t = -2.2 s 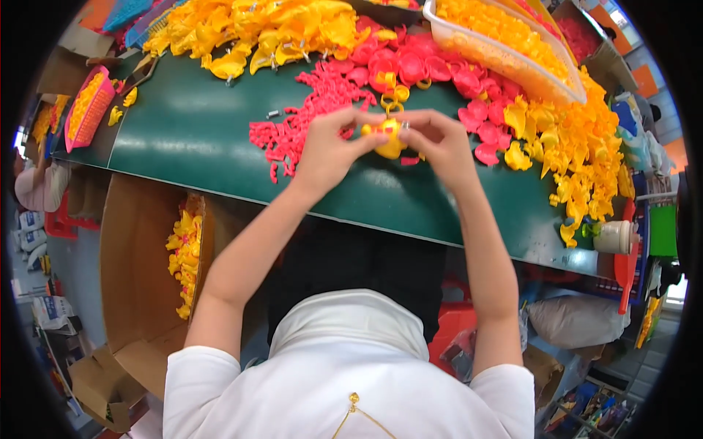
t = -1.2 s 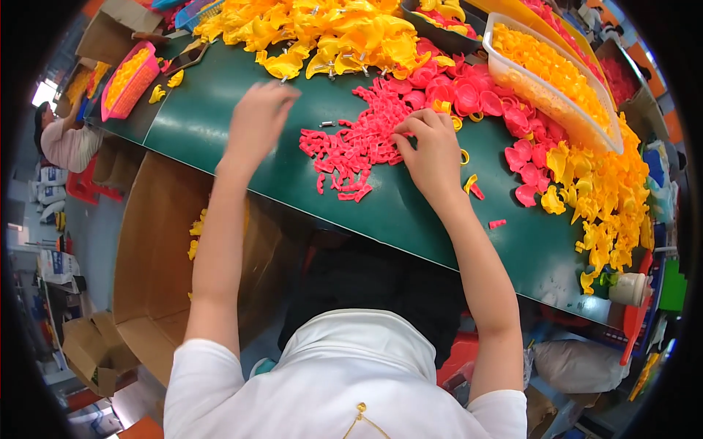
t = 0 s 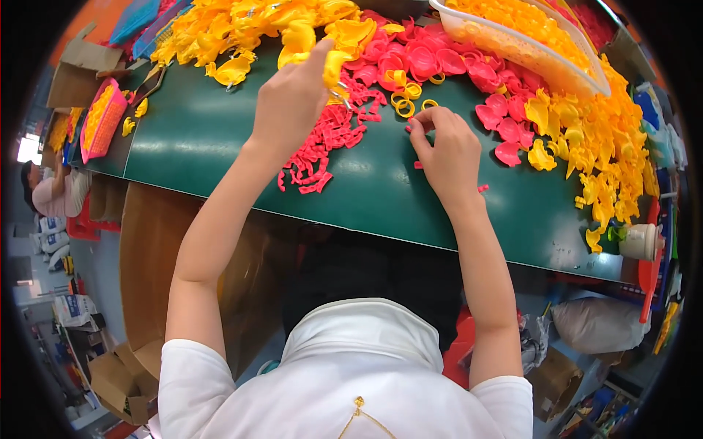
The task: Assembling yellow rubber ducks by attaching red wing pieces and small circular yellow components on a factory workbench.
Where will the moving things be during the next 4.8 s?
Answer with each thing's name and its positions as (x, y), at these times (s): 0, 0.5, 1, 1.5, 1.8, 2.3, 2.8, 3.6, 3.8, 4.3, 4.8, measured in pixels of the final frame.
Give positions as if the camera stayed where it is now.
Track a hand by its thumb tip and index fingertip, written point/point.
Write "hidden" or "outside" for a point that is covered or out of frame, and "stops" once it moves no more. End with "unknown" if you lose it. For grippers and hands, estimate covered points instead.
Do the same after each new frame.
yellow body half with metal spring: (335, 70) (400, 68) (430, 100) stops
yellow body half with metal spring: hidden hidden (365, 135) (387, 194) (397, 195) (396, 211) (390, 214) (379, 206) stops
small red ridged strip: (410, 128) (418, 116) (459, 114) (401, 192) (421, 189) (409, 207) (403, 215) (396, 223) (395, 225) (393, 226) (389, 228)
red rounded shell piece: (507, 154) (507, 154) (507, 154) (507, 154) (507, 154) (507, 154) (507, 154) (412, 195) (391, 197) (388, 192) (383, 192)
left hand: (321, 85)/(327, 44) (380, 81)/(416, 88) (343, 126)/(356, 117) (386, 236)/(391, 211) (370, 217)/(382, 206) (390, 232)/(395, 223) (378, 237)/(383, 231) (372, 232)/(385, 216) stops
right hand: (419, 123)/(423, 122) (424, 126)/(427, 121) (464, 123)/(466, 118) (412, 202)/(412, 193) (431, 198)/(432, 192) (414, 218)/(417, 210) (463, 187)/(462, 179) (415, 195)/(417, 185) (396, 195)/(391, 182) (392, 191)/(393, 180) (389, 193)/(393, 186)

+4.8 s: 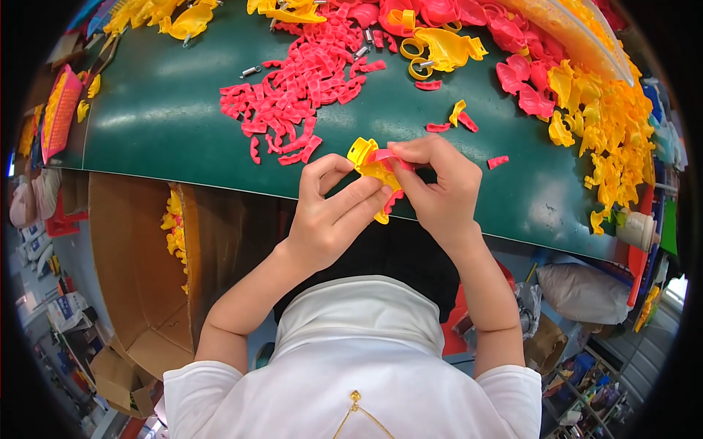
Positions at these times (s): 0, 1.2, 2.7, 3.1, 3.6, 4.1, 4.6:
yellow body half with metal spring: (375, 173) (427, 268) (425, 206) (427, 209) (428, 213) (414, 211) (459, 182)
small red ridged strip: (392, 201) (451, 269) (434, 196) (436, 198) (437, 199) (415, 200) (461, 171)
red rounded shell piece: (386, 157) (421, 243) (427, 238) (430, 240) (428, 244) hidden hidden
plain yellow body half: (560, 130) (560, 130) (455, 210) (459, 213) (453, 216) (427, 200) (468, 166)
left hand: (373, 204)/(387, 188) (407, 231)/(441, 243) (428, 254)/(431, 163) (430, 258)/(436, 164) (428, 253)/(431, 167) (433, 239)/(416, 175) (420, 70)/(407, 53)
right hand: (393, 159)/(399, 152) (471, 224)/(467, 203) (436, 245)/(454, 189) (443, 247)/(459, 190) (430, 255)/(451, 198) (407, 243)/(436, 189) (448, 205)/(473, 158)

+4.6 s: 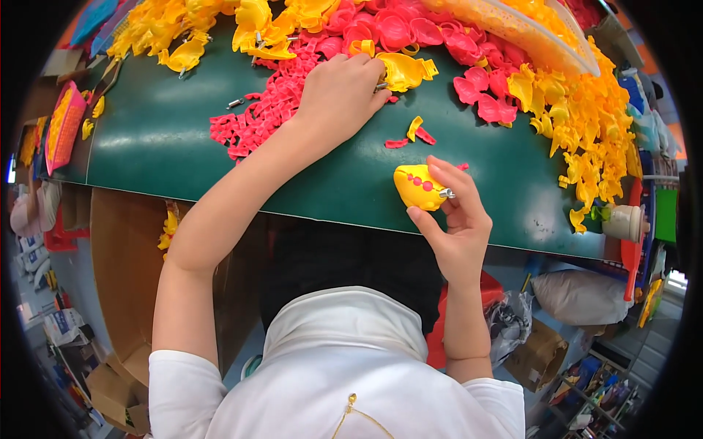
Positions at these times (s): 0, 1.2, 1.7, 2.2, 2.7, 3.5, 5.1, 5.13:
yellow body half with metal spring: (405, 71) (405, 71) (405, 71) (405, 71) (405, 71) (383, 88) (355, 172) (354, 175)
yellow body half with metal spring: (417, 191) (369, 163) (367, 165) (356, 170) (245, 188) hidden hidden hidden
small red ridged strip: (418, 181) hidden (359, 148) (352, 167) hidden hidden hidden hidden
plain yellow body half: (422, 175) (365, 141) (362, 145) (353, 163) (235, 177) hidden hidden hidden
small red ridged strip: (397, 143) (397, 143) (397, 143) (397, 143) (397, 143) (396, 134) (413, 169) (412, 169)
left hand: (382, 94)/(369, 80) (373, 165)/(374, 142) (375, 156)/(373, 137) (362, 181)/(360, 150) (211, 187)/(218, 162) (357, 89)/(381, 74) (372, 207)/(373, 181) (371, 207)/(373, 186)
right hand: (410, 213)/(428, 168) (379, 181)/(386, 147) (384, 164)/(381, 141) (373, 178)/(368, 153) (402, 179)/(394, 154) (402, 139)/(405, 131) (423, 176)/(422, 172) (422, 175)/(421, 172)

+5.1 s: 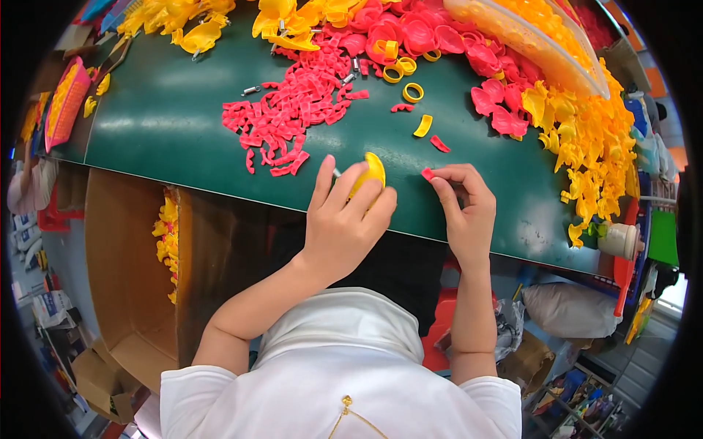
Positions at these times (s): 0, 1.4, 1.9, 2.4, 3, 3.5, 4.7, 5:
yellow body half with metal spring: (370, 175) (378, 197) (387, 193) (389, 191) (377, 192) (372, 198) (361, 202) (364, 201)
small red ridged strip: (427, 173) (373, 175) (367, 176) (368, 178) (388, 189) (390, 203) (378, 217) (381, 215)
red rounded shell piece: hidden hidden (419, 53) (451, 116) (426, 187) (425, 186) (368, 182) (368, 180)
left hand: (382, 208)/(387, 187) (358, 217)/(373, 205) (371, 219)/(383, 201) (365, 222)/(383, 202) (354, 222)/(374, 208) (354, 219)/(364, 211) (358, 219)/(365, 209) (360, 216)/(365, 207)
right hand: (435, 180)/(435, 176) (425, 51)/(426, 44) (421, 52)/(423, 52) (455, 118)/(452, 87) (439, 186)/(434, 170) (422, 188)/(418, 170) (372, 182)/(369, 170) (385, 194)/(369, 166)

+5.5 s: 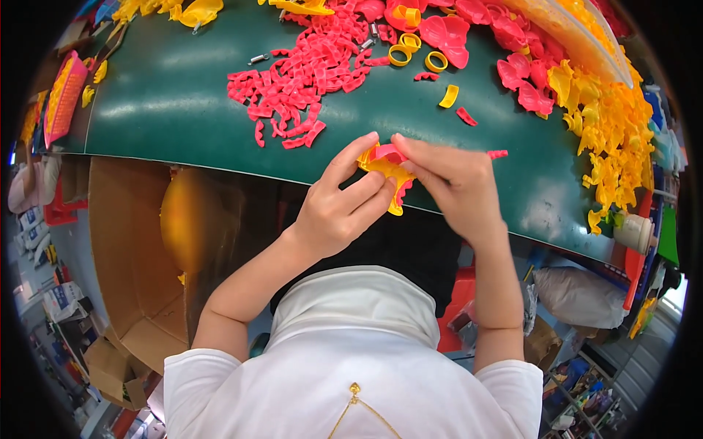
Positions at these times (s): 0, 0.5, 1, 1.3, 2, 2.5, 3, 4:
yellow body half with metal spring: (387, 176) (391, 175) (389, 174) (414, 197) (420, 195) (418, 190) (431, 198) (414, 198)
small red ridged strip: (404, 192) (407, 193) (403, 190) (436, 212) (431, 168) (422, 168) (439, 191) (418, 187)
red rounded shell piece: (389, 153) (394, 154) (392, 153) (426, 174) (404, 191) (418, 211) (433, 229) hidden
plain yellow body half: hidden hidden hidden hidden (560, 86) (501, 170) (462, 206) (427, 181)
left hand: (381, 192)/(389, 184) (383, 192)/(390, 184) (379, 189)/(385, 186) (344, 219)/(370, 136) (388, 162)/(423, 162) (413, 212)/(421, 145) (426, 240)/(439, 157) (431, 228)/(422, 151)
right hand: (408, 166)/(399, 140) (415, 168)/(405, 142) (414, 174)/(405, 146) (439, 189)/(433, 163) (572, 102)/(570, 85) (489, 179)/(515, 147) (439, 237)/(465, 178) (436, 215)/(436, 182)

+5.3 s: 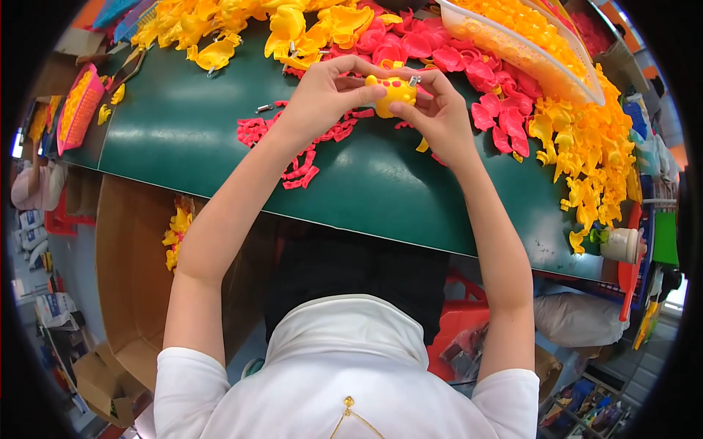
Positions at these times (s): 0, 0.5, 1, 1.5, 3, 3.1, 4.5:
yellow body half with metal spring: (390, 99) (402, 104) (429, 130) (410, 141) (347, 177) (347, 176) hidden
small red ridged strip: (390, 83) (399, 99) (407, 115) (415, 130) hidden hidden hidden
plain yellow body half: (393, 80) (406, 88) (433, 114) (412, 124) (379, 175) (379, 175) hidden
left hand: (383, 89)/(385, 78) (394, 101)/(399, 81) (387, 155)/(387, 140) (394, 159)/(386, 129) (318, 143)/(352, 139) (318, 144)/(352, 139) (176, 207)/(174, 214)
right hand: (390, 108)/(397, 80) (409, 106)/(413, 79) (442, 135)/(446, 109) (412, 154)/(428, 126) (368, 213)/(386, 161) (368, 214)/(385, 161) (309, 211)/(309, 197)

